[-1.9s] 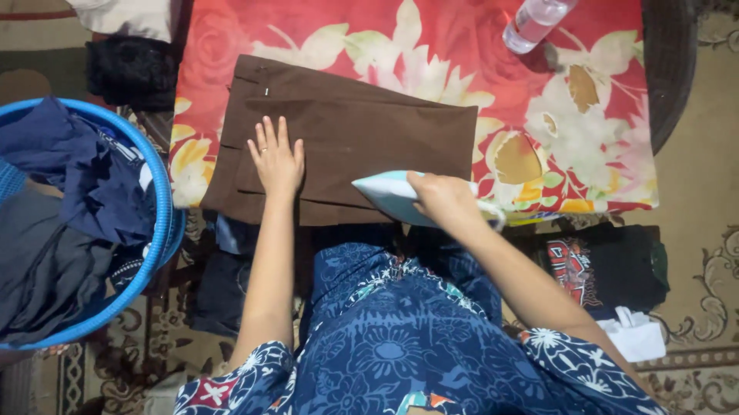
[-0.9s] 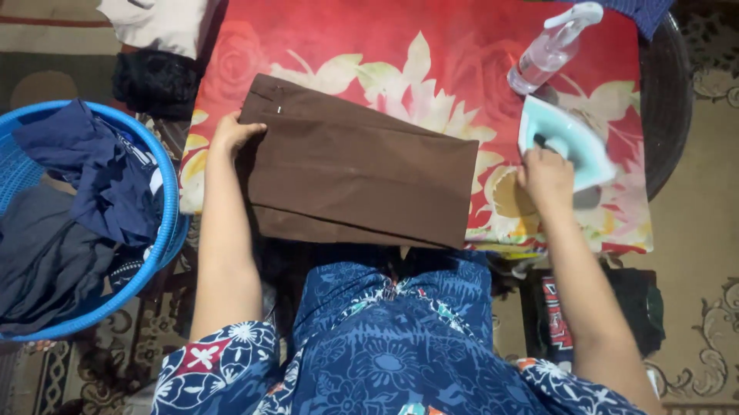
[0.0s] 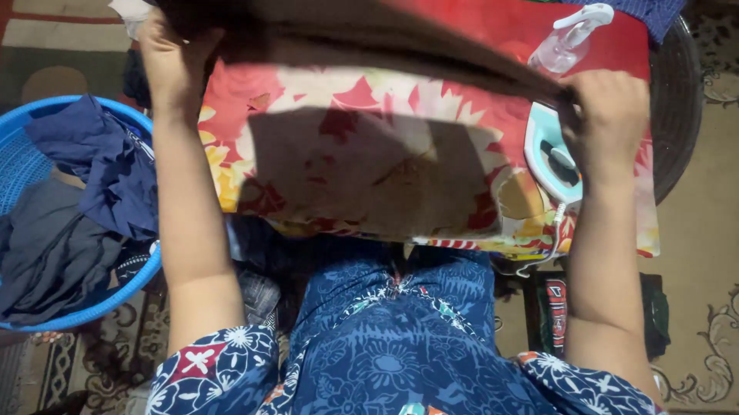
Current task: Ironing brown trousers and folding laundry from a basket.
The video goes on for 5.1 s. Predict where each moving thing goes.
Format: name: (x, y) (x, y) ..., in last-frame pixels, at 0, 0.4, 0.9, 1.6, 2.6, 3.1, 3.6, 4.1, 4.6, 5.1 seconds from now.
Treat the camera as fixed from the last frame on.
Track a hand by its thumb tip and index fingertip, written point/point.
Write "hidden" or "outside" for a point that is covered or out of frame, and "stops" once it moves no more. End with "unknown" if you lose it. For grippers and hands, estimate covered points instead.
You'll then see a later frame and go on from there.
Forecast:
brown trousers: (358, 37) (355, 126) stops
white and teal iron: (552, 156) (552, 156) (569, 149) (283, 182) (459, 183) (428, 160) (406, 118) (400, 109) (395, 133) (397, 123)
left hand: (220, 34)/(213, 14) (240, 156)/(238, 142) (244, 174)/(242, 179) (253, 179)/(248, 182) (244, 174)/(239, 178) (355, 181)/(342, 149) (366, 187)/(355, 154) (359, 184)/(358, 160) stops
right hand: (553, 113)/(564, 106) (498, 203)/(501, 177) (541, 168)/(552, 151) (296, 177)/(295, 155) (469, 176)/(473, 164) (437, 154)/(442, 138) (422, 106)/(425, 91) (398, 86)/(422, 75) (411, 133)/(405, 94) (397, 96)/(402, 78)

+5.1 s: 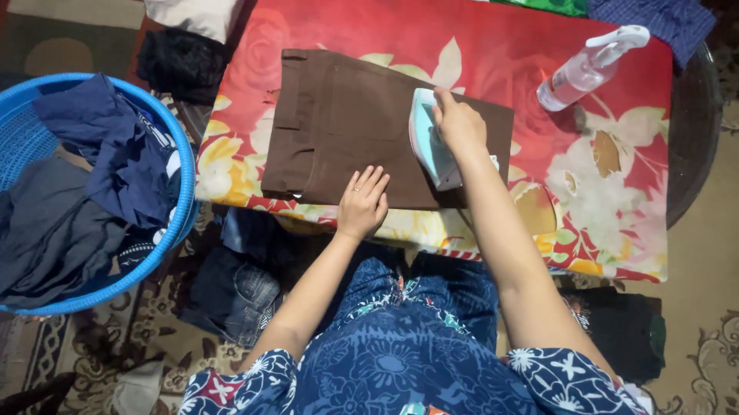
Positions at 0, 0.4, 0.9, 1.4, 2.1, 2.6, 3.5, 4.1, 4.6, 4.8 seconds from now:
white and teal iron: (439, 138) (470, 159) (429, 126) (339, 98) (330, 89) (316, 81) (455, 145) (452, 151) (427, 146) (426, 180)
right hand: (433, 109)/(438, 91) (467, 137)/(471, 116) (435, 122)/(434, 98) (349, 98)/(333, 77) (338, 86)/(334, 67) (319, 71)/(317, 61) (463, 124)/(465, 117) (441, 126)/(464, 122) (421, 117)/(444, 112) (419, 154)/(439, 151)

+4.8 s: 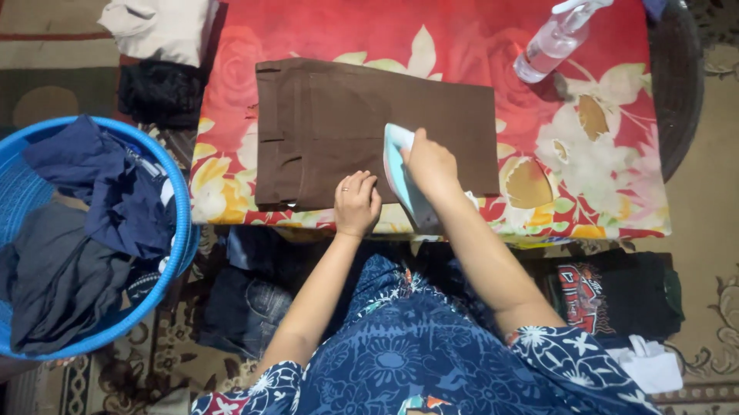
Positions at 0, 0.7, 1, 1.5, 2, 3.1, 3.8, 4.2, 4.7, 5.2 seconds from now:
brown trousers: (369, 134) (369, 134) (369, 134) (369, 134) (369, 134) (369, 134) (369, 134) (370, 131) (376, 267) (436, 150)
white and teal iron: (411, 173) (487, 128) (484, 120) (483, 120) (484, 122) (737, 132) (701, 121) stops
left hand: (374, 188)/(373, 176) (434, 186)/(427, 153) (432, 184)/(426, 151) (431, 184)/(426, 151) (431, 184)/(425, 152) (432, 176)/(429, 144) (429, 176)/(423, 144) (412, 169)/(395, 145) (354, 190)/(360, 173) (336, 136)/(368, 121)
right hand: (404, 149)/(423, 142) (486, 106)/(512, 96) (486, 111)/(504, 89) (491, 123)/(506, 82) (487, 129)/(503, 86) (727, 143)/outside (510, 143)/(510, 132) (468, 126)/(465, 114) (464, 351)/(432, 336) (507, 321)/(465, 289)

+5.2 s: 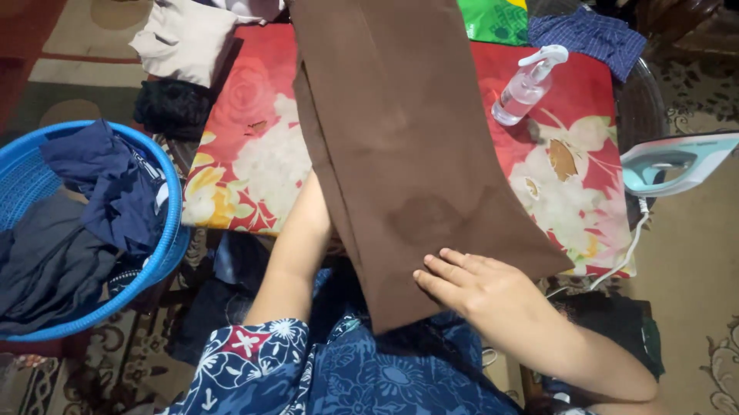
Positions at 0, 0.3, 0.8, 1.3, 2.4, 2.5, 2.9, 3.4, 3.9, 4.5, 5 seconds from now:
brown trousers: (410, 156) (394, 212) (380, 174) (386, 163) (376, 152) (369, 142) (397, 100) outside outside stops
left hand: (323, 138)/(354, 129) (304, 149)/(333, 144) (321, 162)/(323, 156) (326, 157)/(329, 152) (327, 175)/(331, 170) (306, 162)/(312, 157) (307, 153)/(295, 129) (317, 154)/(300, 131) (320, 143)/(303, 122) (324, 135)/(308, 114) (331, 160)/(315, 140)
right hand: (458, 302)/(422, 271) (440, 300)/(422, 291) (412, 175)/(405, 171) (368, 126)/(361, 103) (392, 191)/(373, 167) (398, 188)/(377, 166) (414, 62)/(397, 62) outside (315, 56)/(317, 23) (344, 169)/(338, 144) (338, 168)/(333, 148)

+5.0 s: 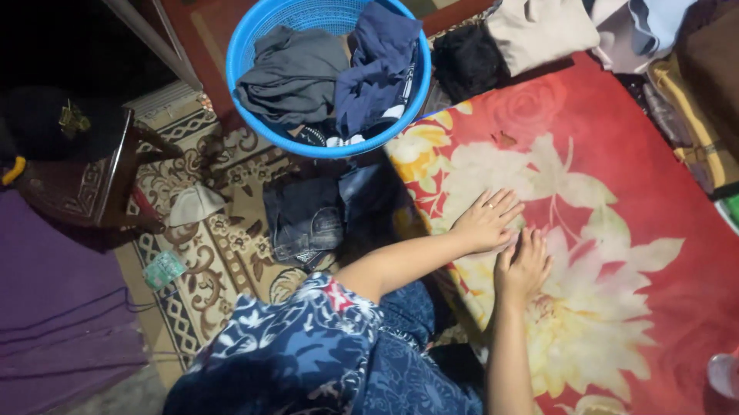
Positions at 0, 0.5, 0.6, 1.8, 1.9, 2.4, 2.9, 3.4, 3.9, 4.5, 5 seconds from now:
navy boxer briefs: (376, 67) (376, 67) (368, 57) (506, 306) (506, 306) (490, 308) outside (605, 365) (563, 405) (560, 384) outside
left hand: (512, 232)/(520, 204) (363, 76)/(360, 40) (353, 76)/(350, 60) (463, 265)/(466, 259) (489, 256)/(492, 249) (538, 330)/(588, 328) (466, 355)/(473, 343) (516, 277)/(521, 270) (502, 258)/(509, 239) (487, 241)/(506, 250) (487, 287)/(509, 267)
right hand: (511, 246)/(527, 228) (470, 305)/(490, 286) (468, 307)/(489, 289) (570, 384)/(585, 380) (562, 360)/(574, 357) (529, 347)/(535, 341) outside outside outside outside outside

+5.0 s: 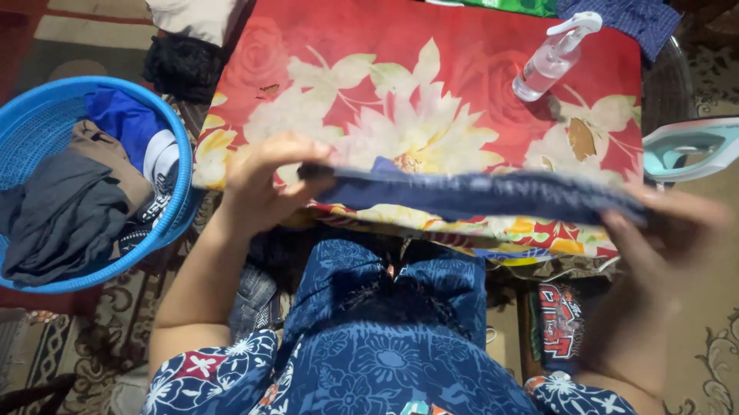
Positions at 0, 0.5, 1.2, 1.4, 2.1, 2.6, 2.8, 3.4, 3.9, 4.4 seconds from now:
navy boxer briefs: (468, 194) (422, 195) (443, 169) (431, 171) (423, 244) (407, 188) (403, 198) (420, 217) (424, 128) (411, 162)
left hand: (333, 180)/(321, 153) (390, 154)/(376, 146) (428, 158)/(423, 140) (422, 139)/(419, 119) (438, 193)/(457, 185) (418, 150)/(426, 138) (410, 159)/(419, 145) (406, 169)/(414, 145) (400, 193)/(412, 185) (391, 214)/(413, 185)
right hand: (592, 215)/(622, 205) (477, 171)/(479, 178) (468, 153)/(474, 155) (475, 145)/(481, 140) (488, 192)/(496, 193) (457, 214)/(459, 194) (456, 246)/(460, 197) (479, 196)/(491, 163) (469, 178)/(464, 169) (451, 209)/(429, 172)

